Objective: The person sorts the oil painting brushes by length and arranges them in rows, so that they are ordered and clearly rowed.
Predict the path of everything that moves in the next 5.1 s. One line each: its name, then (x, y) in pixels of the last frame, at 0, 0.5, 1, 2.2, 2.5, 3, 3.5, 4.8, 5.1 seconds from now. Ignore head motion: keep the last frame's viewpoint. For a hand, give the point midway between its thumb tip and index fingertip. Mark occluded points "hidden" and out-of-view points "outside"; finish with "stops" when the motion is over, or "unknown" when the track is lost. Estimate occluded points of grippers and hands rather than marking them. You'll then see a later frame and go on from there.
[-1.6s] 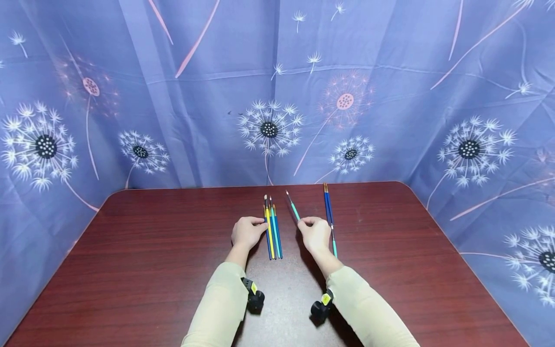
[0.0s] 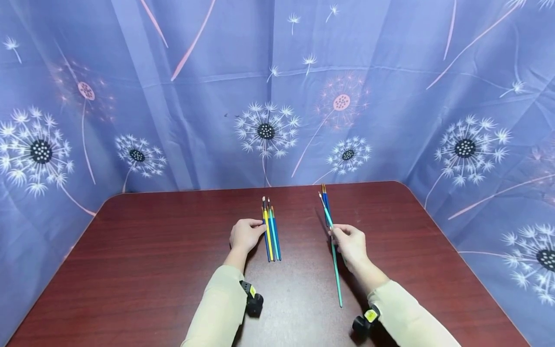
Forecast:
teal paintbrush: (332, 228) (339, 233) (340, 245) (337, 261) stops
right hand: (335, 230) (344, 235) (345, 247) (343, 263) (343, 264) (342, 264) (342, 255) (318, 230) (307, 227)

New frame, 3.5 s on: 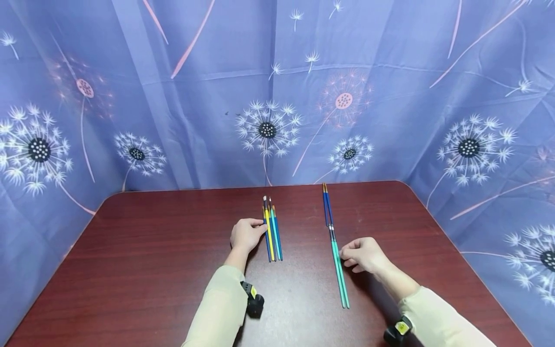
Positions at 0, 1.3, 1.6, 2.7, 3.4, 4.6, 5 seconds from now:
right hand: (344, 255) (320, 230) (308, 227) (284, 222) (280, 226) (283, 225) (285, 224)

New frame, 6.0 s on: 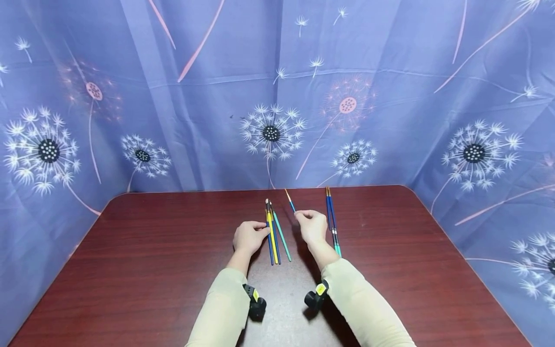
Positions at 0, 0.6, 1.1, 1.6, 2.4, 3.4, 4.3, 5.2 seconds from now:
blue paintbrush: (296, 214) (319, 212) (332, 214) (340, 210) (340, 207) (333, 208) stops
right hand: (298, 213) (319, 206) (335, 206) (344, 204) (343, 201) (339, 203) (337, 203) (324, 204)

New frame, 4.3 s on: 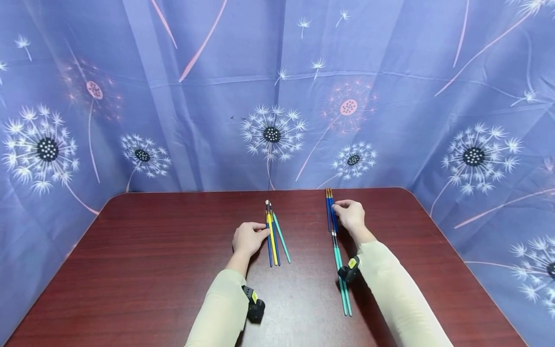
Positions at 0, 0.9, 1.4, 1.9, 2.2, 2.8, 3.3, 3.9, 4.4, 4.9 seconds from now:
teal paintbrush: (281, 233) (281, 233) (281, 233) (281, 233) (281, 233) (281, 233) (282, 233) (286, 230) (287, 226) (290, 224)
right hand: (337, 205) (324, 205) (312, 209) (299, 213) (291, 216) (283, 223) (280, 229) (287, 227) (288, 223) (292, 221)

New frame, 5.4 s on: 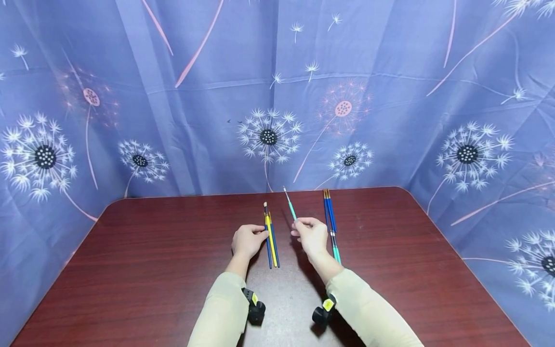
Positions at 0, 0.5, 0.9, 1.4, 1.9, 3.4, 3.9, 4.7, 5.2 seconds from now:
teal paintbrush: (297, 224) (313, 225) (323, 225) (334, 227) (343, 235) (348, 268) (347, 268) (342, 263) (342, 263)
right hand: (298, 221) (314, 222) (324, 223) (335, 225) (345, 232) (348, 264) (347, 266) (347, 260) (342, 249)

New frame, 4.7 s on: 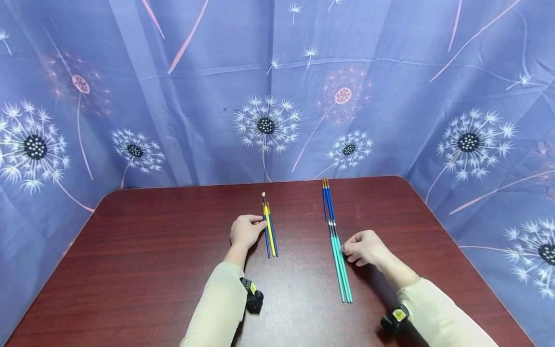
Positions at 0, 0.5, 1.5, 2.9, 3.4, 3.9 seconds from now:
right hand: (345, 251) (340, 239) (314, 226) (278, 219) (276, 224) (277, 226)

